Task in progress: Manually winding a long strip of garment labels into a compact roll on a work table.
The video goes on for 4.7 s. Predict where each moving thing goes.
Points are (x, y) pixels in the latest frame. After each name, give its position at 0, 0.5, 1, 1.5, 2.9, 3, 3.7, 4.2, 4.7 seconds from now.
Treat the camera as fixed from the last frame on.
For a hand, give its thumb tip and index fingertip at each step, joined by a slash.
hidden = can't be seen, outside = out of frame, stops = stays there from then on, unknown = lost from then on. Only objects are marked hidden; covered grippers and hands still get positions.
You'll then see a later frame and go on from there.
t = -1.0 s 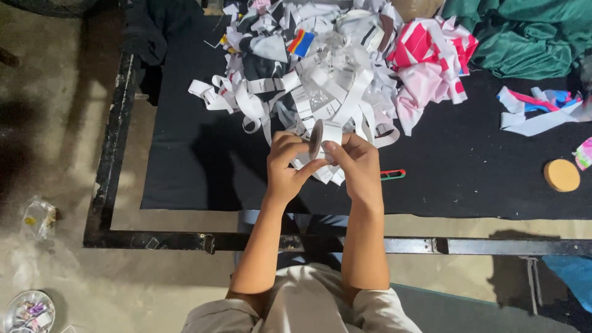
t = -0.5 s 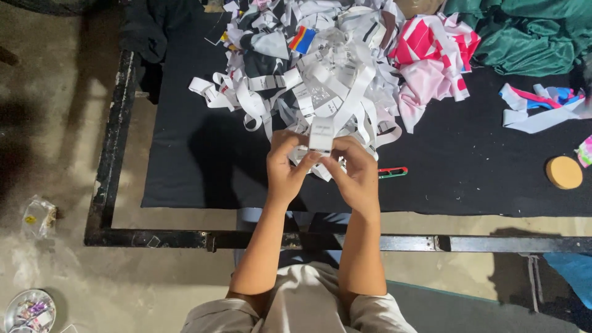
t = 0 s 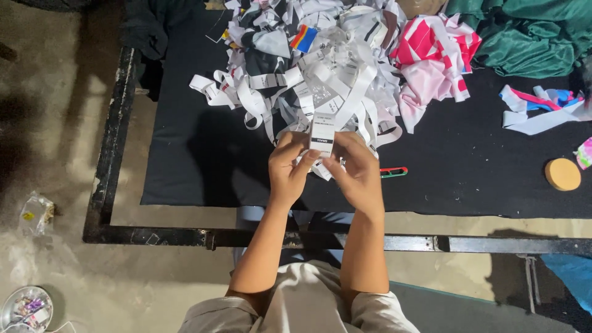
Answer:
roll of white garment label ribbon: (322, 135) (334, 136) (338, 132) (317, 137) (339, 130) (339, 131) (338, 133) (333, 136) (338, 131)
left hand: (322, 148)/(323, 151) (324, 153)/(327, 146) (325, 153)/(325, 132) (311, 148)/(307, 123) (326, 146)/(330, 117) (326, 146)/(330, 117) (323, 150)/(330, 122) stops
right hand: (324, 154)/(328, 136) (330, 152)/(335, 144) (333, 146)/(340, 139) (318, 156)/(321, 143) (328, 151)/(340, 146) (328, 152)/(341, 148) (339, 146)/(338, 152) (341, 147)/(335, 144) (334, 151)/(335, 144)

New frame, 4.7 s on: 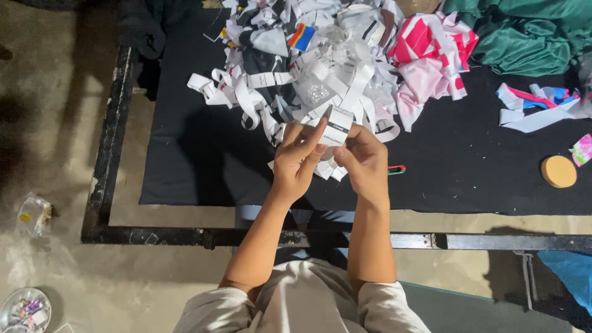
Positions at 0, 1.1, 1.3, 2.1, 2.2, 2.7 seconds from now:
roll of white garment label ribbon: (336, 128) (322, 132) (323, 132) (338, 128) (339, 129) (343, 130)
left hand: (321, 144)/(323, 121) (321, 141)/(313, 147) (321, 138)/(315, 148) (324, 148)/(326, 134) (324, 149)/(326, 136) (329, 152)/(334, 139)
right hand: (332, 148)/(333, 141) (318, 153)/(329, 134) (318, 153)/(329, 136) (334, 146)/(340, 135) (349, 142)/(343, 136) (347, 145)/(345, 137)

